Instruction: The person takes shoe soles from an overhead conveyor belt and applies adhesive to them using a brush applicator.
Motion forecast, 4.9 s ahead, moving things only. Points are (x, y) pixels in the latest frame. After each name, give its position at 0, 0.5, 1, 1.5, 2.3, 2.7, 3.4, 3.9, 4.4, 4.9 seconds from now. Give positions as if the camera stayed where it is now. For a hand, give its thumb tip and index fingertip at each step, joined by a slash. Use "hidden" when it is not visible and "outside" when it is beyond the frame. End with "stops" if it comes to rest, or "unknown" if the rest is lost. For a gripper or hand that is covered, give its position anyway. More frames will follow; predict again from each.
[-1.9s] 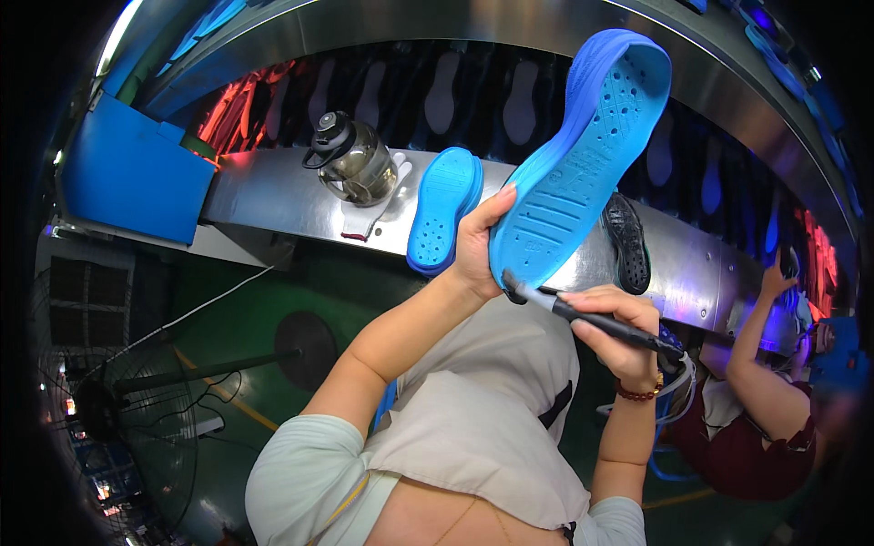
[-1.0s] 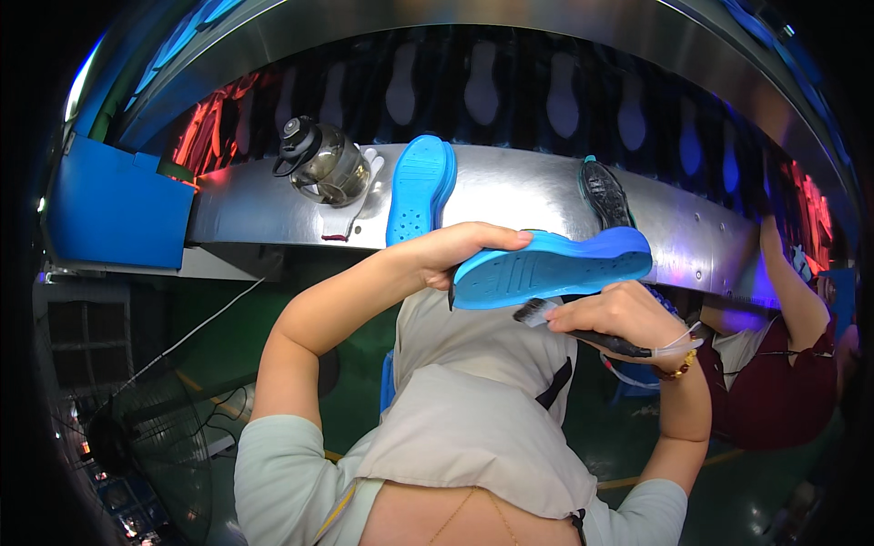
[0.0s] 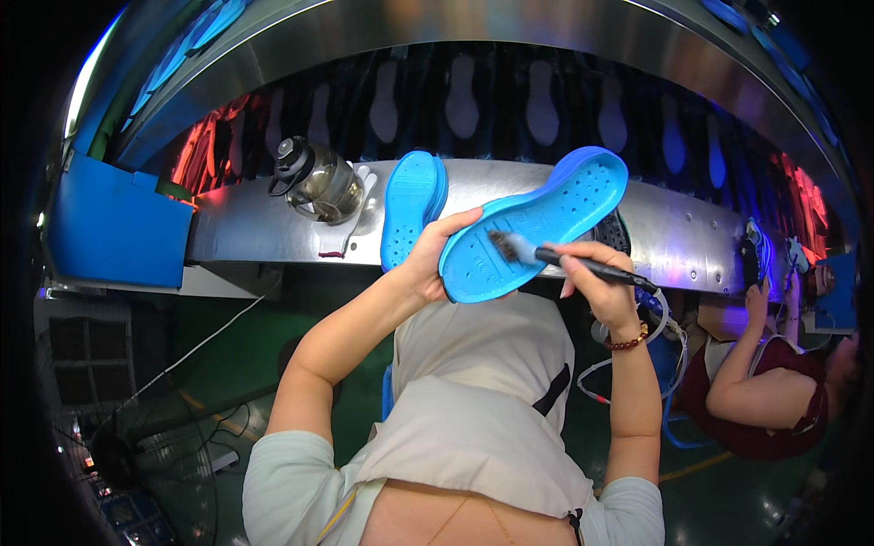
black-handled glue brush: (574, 261) (580, 238) (593, 267) (604, 265) (625, 275) (658, 281) (582, 195) (544, 300) (577, 222) (570, 285)
blue shoe sole: (535, 227) (504, 229) outside outside outside outside outside hidden hidden hidden
blue shoe sole: hidden hidden outside outside outside (514, 23) (517, 243) (482, 222) (515, 241) (477, 193)
left hand: (476, 208)/(512, 222) (463, 213)/(493, 221) outside outside outside (445, 107)/(494, 96) (466, 209)/(545, 223) (435, 200)/(503, 205) (451, 203)/(526, 209) (407, 185)/(510, 179)
right hand: (568, 260)/(558, 246) (567, 229)/(564, 219) (598, 262)/(583, 251) (616, 265)/(604, 255) (624, 269)/(618, 254) (645, 272)/(649, 253) (570, 195)/(566, 180) (528, 296)/(525, 280) (561, 242)/(553, 219) (558, 288)/(549, 268)

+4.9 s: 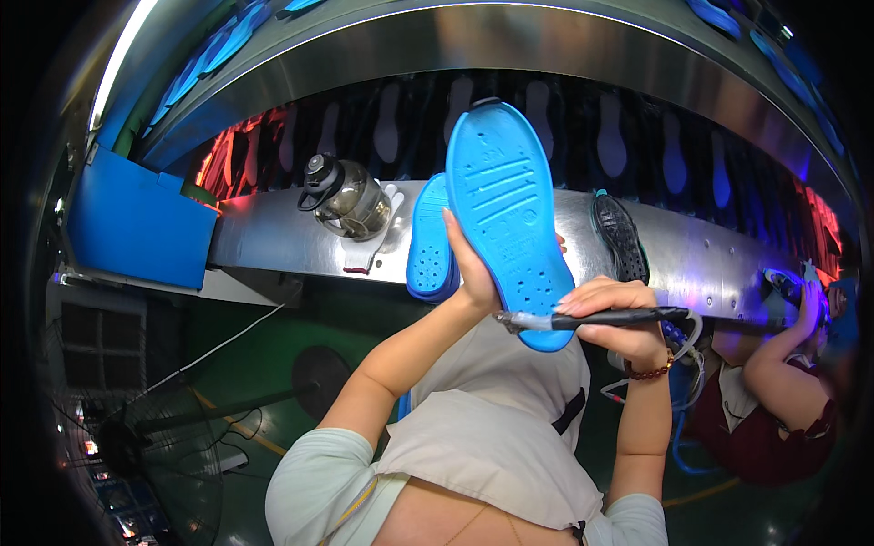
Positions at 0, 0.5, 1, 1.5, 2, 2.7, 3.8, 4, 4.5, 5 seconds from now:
black-handled glue brush: (594, 319) (591, 326) (583, 331) (593, 316) (614, 350) (607, 298) (577, 348) (595, 295) (583, 319) (585, 348)
blue shoe sole: (508, 222) (481, 192) (545, 182) (586, 251) (552, 295) (514, 242) (479, 209) (514, 174) (524, 166) (556, 197)
left hand: (438, 211)/(540, 210) (400, 193)/(513, 170) (480, 230)/(528, 211) (533, 249)/(558, 254) (521, 273)/(541, 282) (457, 196)/(521, 201) (398, 169)/(494, 154) (441, 194)/(516, 177) (467, 190)/(516, 175) (489, 185)/(539, 191)
right hand: (582, 322)/(575, 302) (580, 330)/(575, 311) (570, 345)/(562, 319) (577, 335)/(570, 314) (596, 356)/(586, 341) (593, 305)/(590, 286) (570, 349)/(562, 329) (584, 312)/(581, 293) (571, 324)/(567, 303) (570, 354)/(561, 337)

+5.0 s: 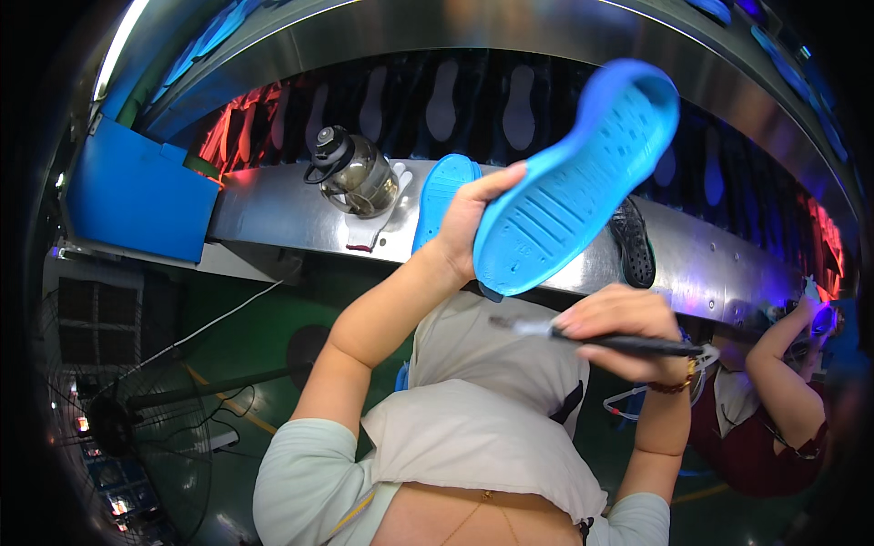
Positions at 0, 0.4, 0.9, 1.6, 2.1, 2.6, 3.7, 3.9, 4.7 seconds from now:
black-handled glue brush: (598, 340) (613, 323) (625, 307) (582, 304) (635, 294) (646, 303) (693, 304) (633, 263) (632, 244)
blue shoe sole: (576, 184) (576, 282) (551, 265) (549, 226) outside outside stops
blue shoe sole: hidden hidden hidden outside outside outside (568, 275) (560, 270) (558, 267)
left hand: (510, 166)/(560, 177) (563, 250)/(568, 262) (532, 242)/(541, 249) (521, 203)/(545, 216) outside unknown
right hand: (582, 345)/(575, 327) (595, 332)/(583, 320) (610, 317)/(603, 301) (572, 296)/(572, 282) (633, 291)/(629, 279) (635, 302)/(642, 287) (692, 310)/(692, 290) (631, 261)/(626, 247) (607, 257)/(607, 238)

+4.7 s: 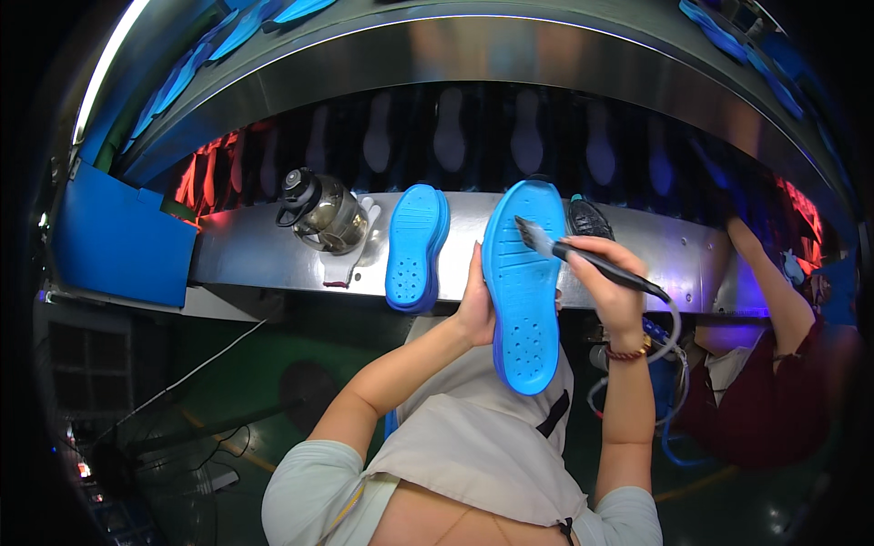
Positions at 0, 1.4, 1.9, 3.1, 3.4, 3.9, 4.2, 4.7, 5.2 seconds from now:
black-handled glue brush: (590, 258) (572, 336) (566, 329) (607, 337) (605, 328) (552, 332) (566, 296) (581, 325) (572, 306)
blue shoe sole: (524, 287) (464, 207) (542, 194) (519, 288) (511, 274) (502, 257) (497, 247) (477, 209) (527, 181)
left hand: (472, 242)/(545, 258) (382, 205)/(487, 181) (483, 228)/(526, 218) (479, 252)/(504, 270) (453, 227)/(488, 241) (454, 210)/(523, 217) (430, 203)/(514, 198) (394, 172)/(494, 161) (461, 218)/(505, 200)
right hand: (566, 274)/(565, 256) (560, 340)/(555, 322) (555, 339)/(548, 318) (594, 344)/(586, 328) (595, 339)/(591, 319) (534, 326)/(533, 310) (550, 311)/(547, 288) (570, 343)/(566, 324) (567, 330)/(565, 304)

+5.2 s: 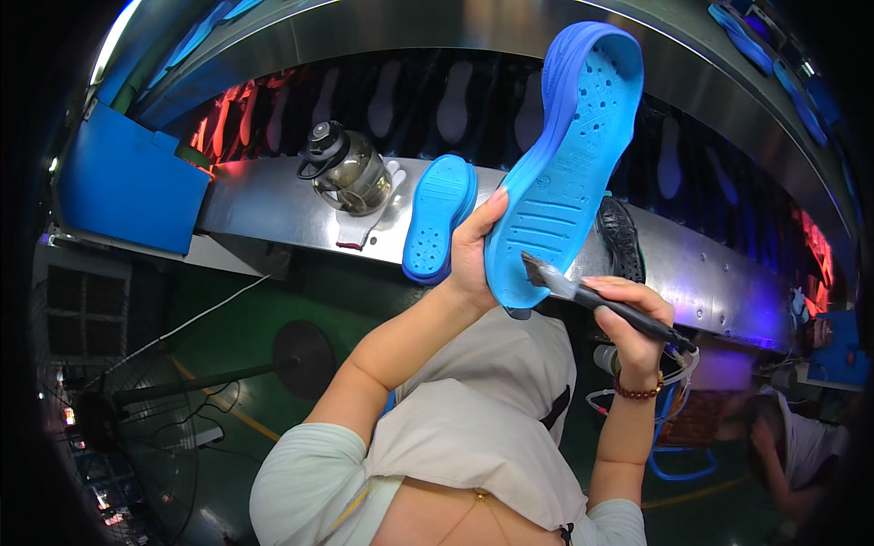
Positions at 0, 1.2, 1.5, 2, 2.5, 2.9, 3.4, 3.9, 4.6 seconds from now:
black-handled glue brush: (601, 302) (627, 325) (615, 294) (608, 313) (646, 314) (620, 290) (591, 271) hidden hidden
blue shoe sole: (567, 167) (565, 283) (578, 257) (579, 224) outside stops
left hand: (500, 194)/(546, 182) (547, 253)/(554, 261) (538, 228)/(558, 243) (524, 195)/(552, 210) outside (588, 25)/outside (611, 32)/(592, 16) (606, 43)/(589, 19) (603, 43)/(589, 15)
right hand: (592, 325)/(594, 299) (616, 332)/(609, 316) (608, 295)/(603, 277) (606, 305)/(601, 292) (645, 304)/(641, 292) (630, 286)/(622, 277) (605, 271)/(593, 267) (596, 252)/(581, 249) (593, 252)/(580, 247)

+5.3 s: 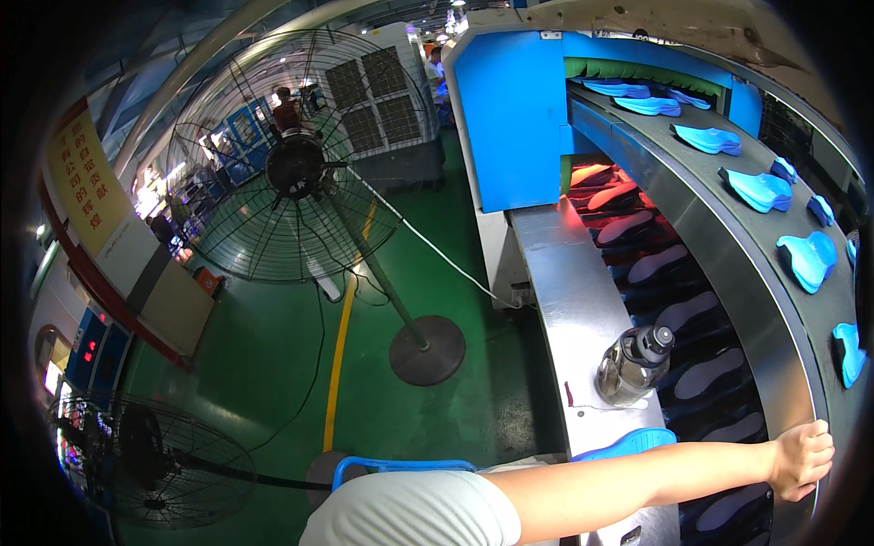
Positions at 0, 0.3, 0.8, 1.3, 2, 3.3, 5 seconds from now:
blue shoe sole: hidden hidden hidden hidden hidden outside (658, 496)

